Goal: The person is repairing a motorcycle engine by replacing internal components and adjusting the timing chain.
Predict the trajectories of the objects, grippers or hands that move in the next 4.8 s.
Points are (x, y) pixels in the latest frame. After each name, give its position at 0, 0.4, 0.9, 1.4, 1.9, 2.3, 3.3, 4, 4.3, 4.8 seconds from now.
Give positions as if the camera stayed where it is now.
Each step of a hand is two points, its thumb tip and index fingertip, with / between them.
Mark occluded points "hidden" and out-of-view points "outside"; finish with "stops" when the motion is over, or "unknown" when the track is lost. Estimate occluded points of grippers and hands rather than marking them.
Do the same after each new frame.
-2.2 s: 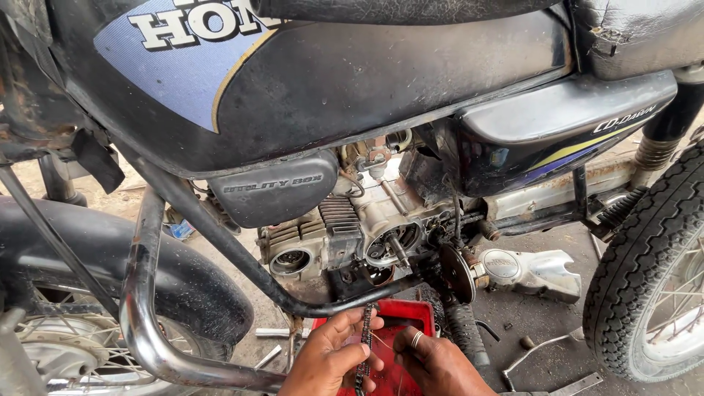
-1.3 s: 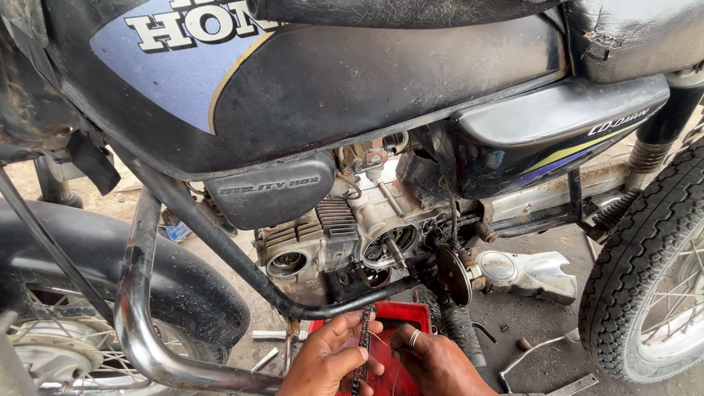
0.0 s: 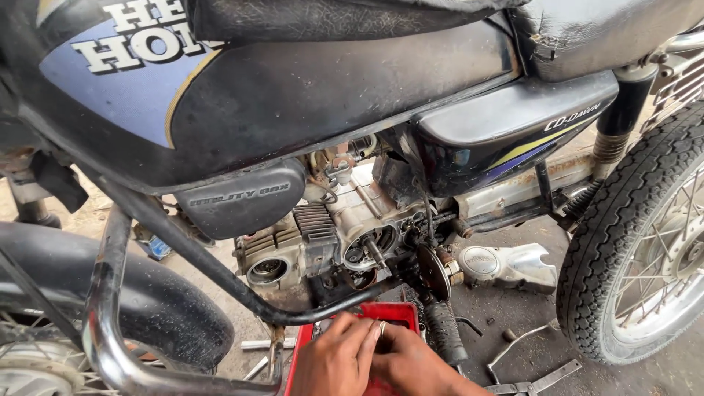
black timing chain: hidden (382, 381) (474, 346) (551, 347) (576, 348) hidden hidden hidden hidden hidden
thin copper wire: hidden (353, 178) (378, 241) (416, 279) (426, 265) (432, 266) (474, 257) (452, 255) (452, 263) (448, 262)
left hand: (373, 332)/(372, 321) (386, 201)/(386, 222) (285, 176)/(305, 174) (324, 277)/(335, 271) (343, 271)/(329, 277) (361, 286)/(351, 295) (408, 236)/(416, 248) (382, 237)/(385, 256) (401, 260)/(414, 264) (399, 245)/(409, 247)
right hand: (365, 361)/(356, 336) (374, 352)/(371, 355) (456, 275)/(438, 271) (517, 271)/(512, 276) (522, 267)/(522, 272) (499, 265)/(497, 266) (505, 261)/(512, 265) (484, 260)/(491, 262) (481, 265)/(488, 266) (472, 276)/(481, 276)

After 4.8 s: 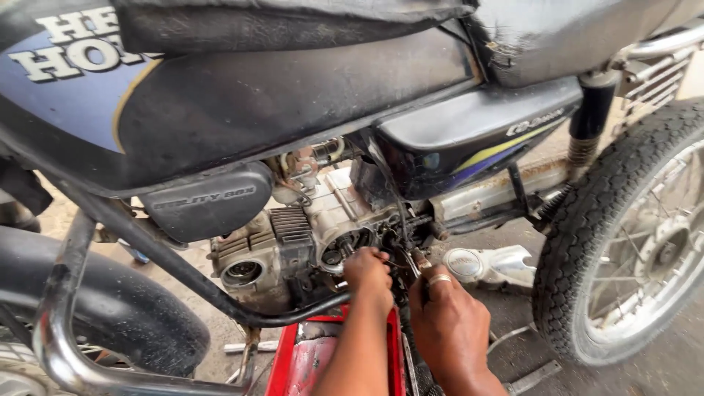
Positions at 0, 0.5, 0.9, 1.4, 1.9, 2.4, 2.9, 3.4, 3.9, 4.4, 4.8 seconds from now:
black timing chain: hidden hidden (403, 363) (367, 321) (357, 305) (349, 314) (355, 328) (352, 292) (353, 276) (346, 252) (354, 237)
thin copper wire: (405, 267) (405, 267) (394, 269) (368, 268) hidden hidden hidden hidden hidden hidden hidden
left hand: (365, 251)/(374, 253) (357, 248)/(369, 256) (343, 248)/(347, 261) (342, 275)/(336, 273) (274, 294)/(263, 289) (248, 254)/(259, 259) (245, 271)/(258, 273) (245, 281)/(246, 295) (264, 266)/(257, 273) (304, 255)/(295, 257) (268, 283)/(274, 278)
right hand: (417, 280)/(426, 281) (421, 278)/(426, 279) (411, 272)/(413, 274) (394, 253)/(393, 255) (370, 238)/(371, 236) (352, 248)/(353, 248) (344, 268)/(343, 265) (362, 312)/(364, 305) (365, 269)/(368, 263) (368, 253)/(372, 246) (366, 233)/(367, 230)

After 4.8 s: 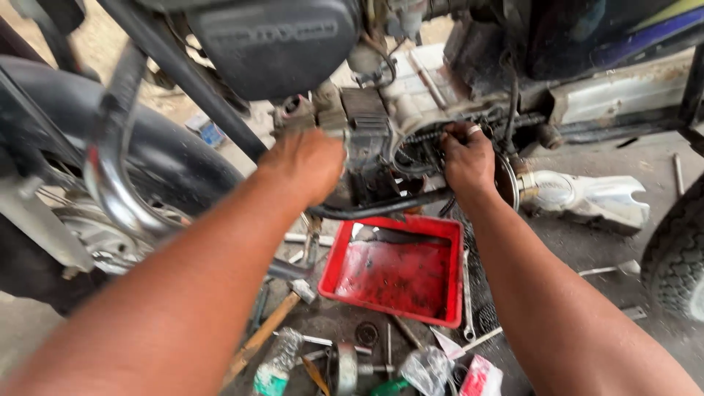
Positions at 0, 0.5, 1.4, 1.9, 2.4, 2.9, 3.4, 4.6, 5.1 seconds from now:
black timing chain: (425, 137) (423, 144) (413, 152) (400, 162) (399, 166) (394, 174) (389, 174) (401, 165) (397, 153)
thin copper wire: hidden hidden hidden (274, 127) (280, 123) (287, 127) (304, 164) hidden (311, 185)
left hand: (320, 171)/(326, 167) (311, 161)/(313, 167) (291, 166)/(291, 175) (243, 158)/(245, 165) (252, 157)/(252, 167) (271, 152)/(282, 156) (257, 165)/(287, 160) (224, 156)/(219, 160) (316, 191)/(307, 186)
right hand: (443, 134)/(443, 130) (454, 146)/(462, 133) (457, 137)/(468, 136) (398, 201)/(399, 193) (415, 190)/(417, 189) (423, 193)/(414, 192) (421, 203)/(420, 200) (445, 166)/(448, 165) (395, 176)/(398, 166)

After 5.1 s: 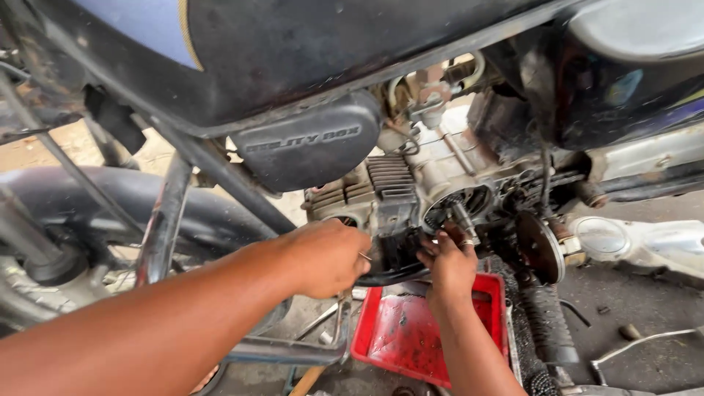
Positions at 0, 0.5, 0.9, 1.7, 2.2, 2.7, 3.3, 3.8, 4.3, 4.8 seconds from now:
left hand: (370, 264)/(359, 257) (361, 255)/(357, 248) (333, 244)/(332, 239) (334, 234)/(333, 232) (332, 231)/(333, 229) (325, 235)/(327, 228) (317, 243)/(321, 230) (310, 250)/(316, 233) (323, 238)/(325, 219) (336, 234)/(331, 214)
right hand: (442, 236)/(444, 225) (443, 238)/(445, 225) (442, 226)/(444, 216) (447, 227)/(445, 224) (448, 223)/(450, 222) (486, 220)/(474, 213) (475, 211)/(471, 202) (451, 228)/(456, 205) (403, 243)/(408, 229) (328, 248)/(338, 232)

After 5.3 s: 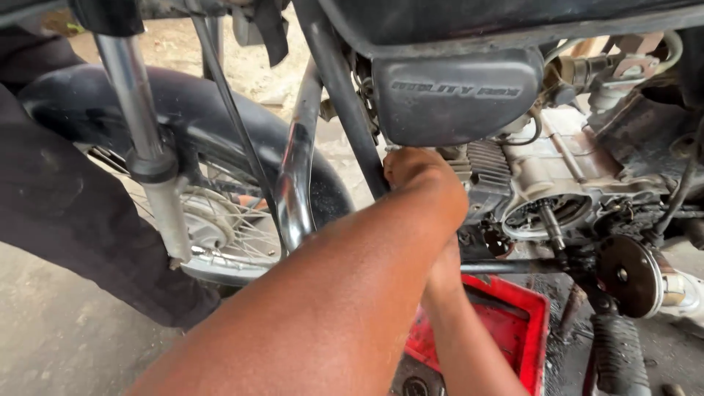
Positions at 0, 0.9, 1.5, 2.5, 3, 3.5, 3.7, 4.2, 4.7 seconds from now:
black timing chain: (530, 215) (418, 201) (427, 195) (428, 205) (430, 197) (434, 203) (428, 205) stops
thin copper wire: hidden (394, 197) (394, 197) (434, 209) hidden hidden hidden hidden hidden
small round cam sprocket: (416, 387) hidden hidden hidden hidden hidden hidden (437, 203) (432, 203)
left hand: (415, 219)/(405, 193) (472, 291)/(455, 251) (380, 240)/(371, 187) (417, 208)/(375, 162) (415, 207)/(374, 152) (415, 207)/(385, 168) (414, 209)/(383, 152) stops
right hand: (414, 220)/(411, 209) (406, 211)/(409, 208) (415, 203)/(422, 200) (450, 226)/(449, 230) unknown

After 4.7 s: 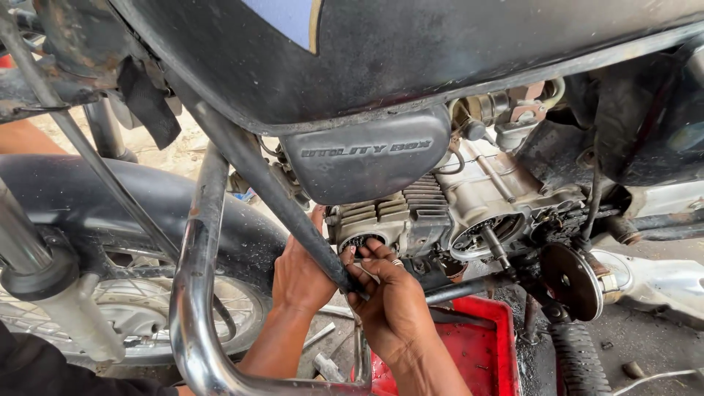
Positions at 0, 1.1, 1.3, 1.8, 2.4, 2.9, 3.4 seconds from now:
left hand: (355, 250)/(315, 199) (338, 253)/(320, 201) (336, 255)/(318, 203) (333, 256)/(309, 200) (356, 256)/(316, 214) (314, 299)/(298, 268) outside/(272, 388)
right hand: (369, 263)/(369, 242) (367, 266)/(360, 238) (368, 262)/(358, 237) (349, 261)/(347, 239) (382, 295)/(379, 275) (486, 387)/(492, 383) outside

